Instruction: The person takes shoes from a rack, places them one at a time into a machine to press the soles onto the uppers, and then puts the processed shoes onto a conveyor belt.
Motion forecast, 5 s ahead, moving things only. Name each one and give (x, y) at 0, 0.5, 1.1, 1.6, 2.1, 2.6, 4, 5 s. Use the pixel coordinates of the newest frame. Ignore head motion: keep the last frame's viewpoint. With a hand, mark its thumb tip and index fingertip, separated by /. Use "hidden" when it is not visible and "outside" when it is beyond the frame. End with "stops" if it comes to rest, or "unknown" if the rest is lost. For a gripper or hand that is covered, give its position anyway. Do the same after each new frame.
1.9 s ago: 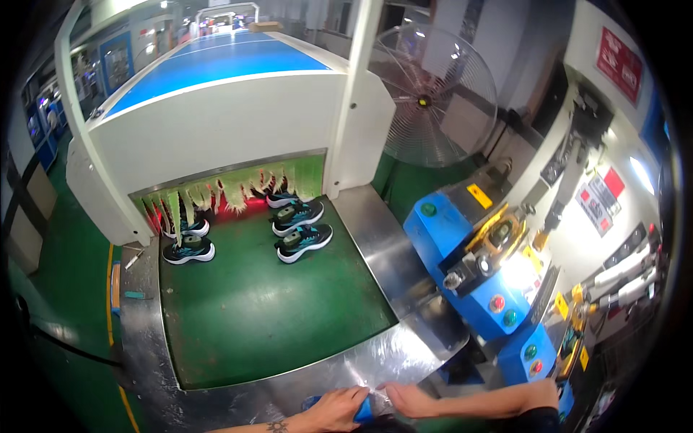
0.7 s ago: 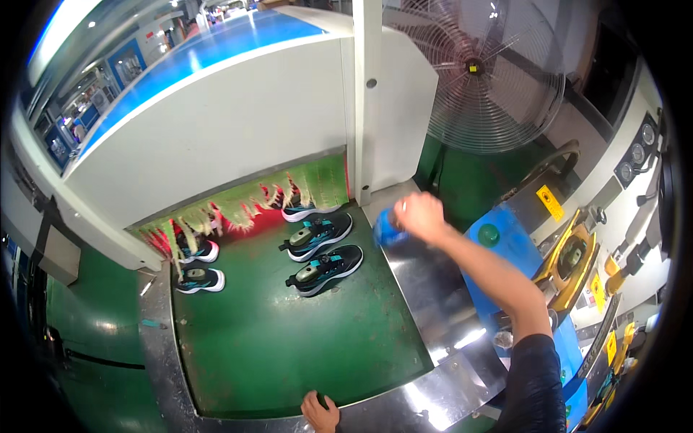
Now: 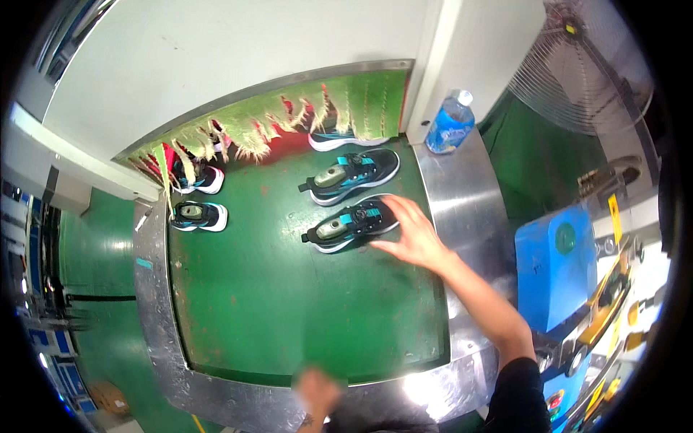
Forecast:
black and teal sneaker: (353, 224) (348, 313) outside outside (562, 422) (609, 290) (632, 335) (632, 335)
black and teal sneaker: (616, 294) (616, 294) (616, 294) (616, 294) (607, 278) (489, 273) outside (236, 384)
black and teal sneaker: (198, 216) (198, 216) (198, 216) (198, 216) (198, 216) (198, 216) (198, 216) (219, 277)
left hand: (330, 384)/(324, 378) (339, 357)/(332, 354) outside/(362, 429) (555, 388)/(566, 353) (612, 264)/(607, 252) (432, 279)/(440, 270) (304, 426)/(297, 414) (223, 295)/(214, 282)
right hand: (378, 245)/(387, 199) (346, 320)/(362, 326) outside outside outside/(544, 431) (610, 281)/(609, 285) outside (237, 285)/(255, 277)

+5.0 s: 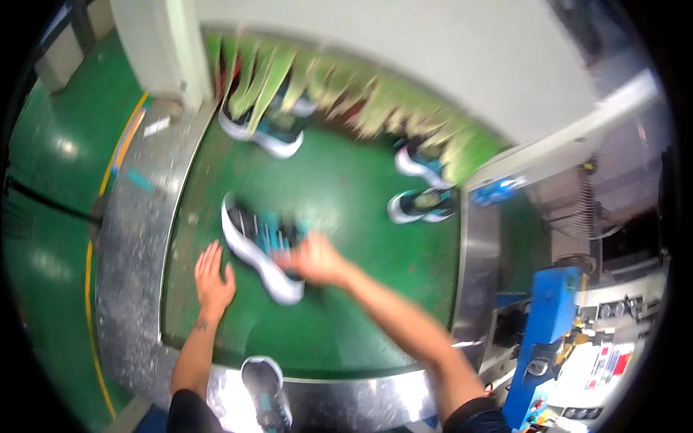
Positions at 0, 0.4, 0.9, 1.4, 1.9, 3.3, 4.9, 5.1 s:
black and teal sneaker: (264, 247) (468, 421) outside outside outside outside hidden hidden
left hand: (226, 267)/(219, 249) (384, 380)/(375, 324) outside outside/(514, 424) outside outside/(431, 423) outside unknown
right hand: (276, 261)/(292, 256) outside/(449, 417) outside outside outside (496, 425)/(508, 418) unknown

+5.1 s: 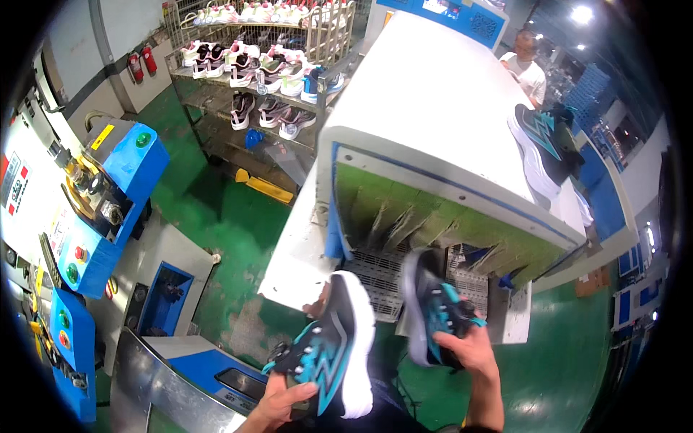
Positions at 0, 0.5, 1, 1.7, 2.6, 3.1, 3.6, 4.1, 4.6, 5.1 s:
black and teal sneaker: hidden hidden hidden hidden (56, 309) (56, 309) (57, 309) (118, 427) (132, 420) (128, 403)
black and teal sneaker: (435, 309) (443, 273) hidden hidden hidden hidden hidden hidden hidden hidden
black and teal sneaker: (330, 349) (352, 256) (362, 251) hidden hidden hidden hidden hidden hidden hidden
black and teal sneaker: outside outside outside outside outside (150, 335) (96, 325) (67, 295) (60, 303) (42, 322)
left hand: (313, 389)/(312, 357) (344, 303)/(330, 270) (248, 379)/(241, 366) outside outside (113, 367)/(112, 369) (61, 311)/(58, 314) (132, 432)/outside outside (153, 429)/(157, 427)
right hand: (436, 337)/(450, 297) (359, 268)/(375, 244) (368, 219)/(370, 211) unknown

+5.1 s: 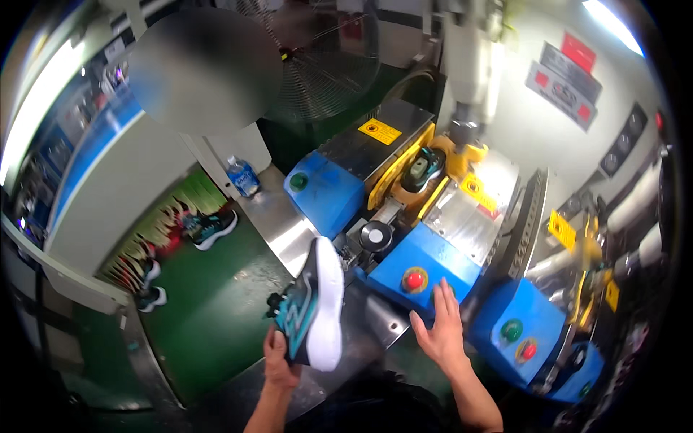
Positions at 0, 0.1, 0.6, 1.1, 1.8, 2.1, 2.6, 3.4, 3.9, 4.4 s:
black and teal sneaker: (310, 307) (330, 346) (317, 425) outside hidden hidden hidden hidden hidden hidden
black and teal sneaker: (151, 299) (151, 299) (151, 299) (151, 299) (151, 299) (151, 299) (151, 299) (151, 299) (166, 280) (284, 367)
left hand: (274, 335)/(275, 323) (307, 379)/(288, 355) (297, 400)/(314, 390) (312, 410)/(324, 396) unknown
right hand: (409, 327)/(433, 295) (380, 368)/(385, 336) (339, 414)/(309, 414) outside unknown

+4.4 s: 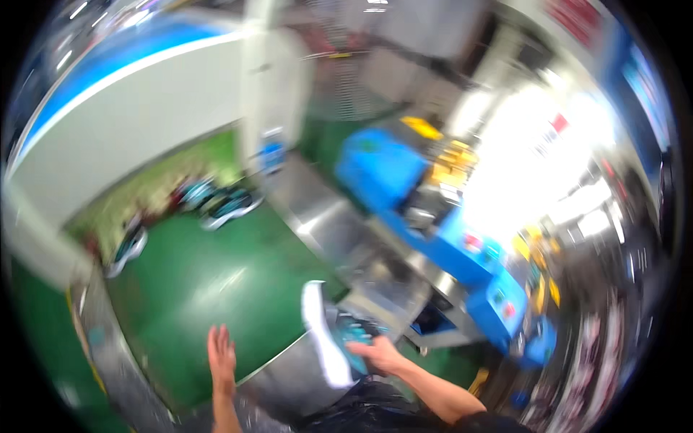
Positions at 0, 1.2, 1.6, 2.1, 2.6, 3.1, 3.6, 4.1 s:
black and teal sneaker: hidden (534, 277) (561, 302) (436, 342) (429, 346) (419, 357) (346, 316) (348, 332)
black and teal sneaker: (338, 336) (564, 351) (559, 298) (534, 275) (543, 275) (543, 275) hidden hidden
left hand: (228, 347)/(218, 329) (529, 275)/(525, 258) (544, 318)/(529, 296) (435, 362)/(415, 362) (402, 355)/(393, 355) (395, 370)/(376, 360) (359, 337)/(329, 319) (174, 341)/(157, 331)
right hand: (348, 350)/(350, 349) (535, 383)/(535, 374) (552, 306)/(545, 306) (524, 277)/(532, 276) (529, 280)/(540, 266) (440, 333)/(442, 319) (402, 342)/(399, 337) (241, 208)/(219, 183)

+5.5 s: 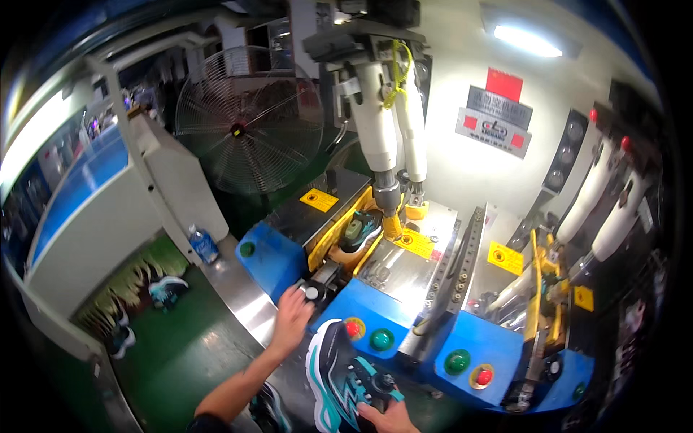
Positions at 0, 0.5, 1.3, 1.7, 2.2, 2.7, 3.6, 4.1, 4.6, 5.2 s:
black and teal sneaker: (361, 231) (344, 217) (226, 322) (240, 336) (334, 423) outside hidden hidden hidden hidden
black and teal sneaker: (349, 381) (359, 334) (358, 236) (343, 234) (343, 234) hidden hidden hidden hidden hidden
left hand: (306, 306)/(294, 288) (341, 220)/(339, 215) (215, 357)/(207, 348) (219, 362)/(226, 352) outside/(308, 429) outside/(195, 429) unknown
right hand: (355, 407)/(364, 385) (365, 361)/(380, 343) (354, 231)/(374, 225) (375, 354)/(386, 322) (356, 425)/(331, 416) outside/(306, 414) unknown

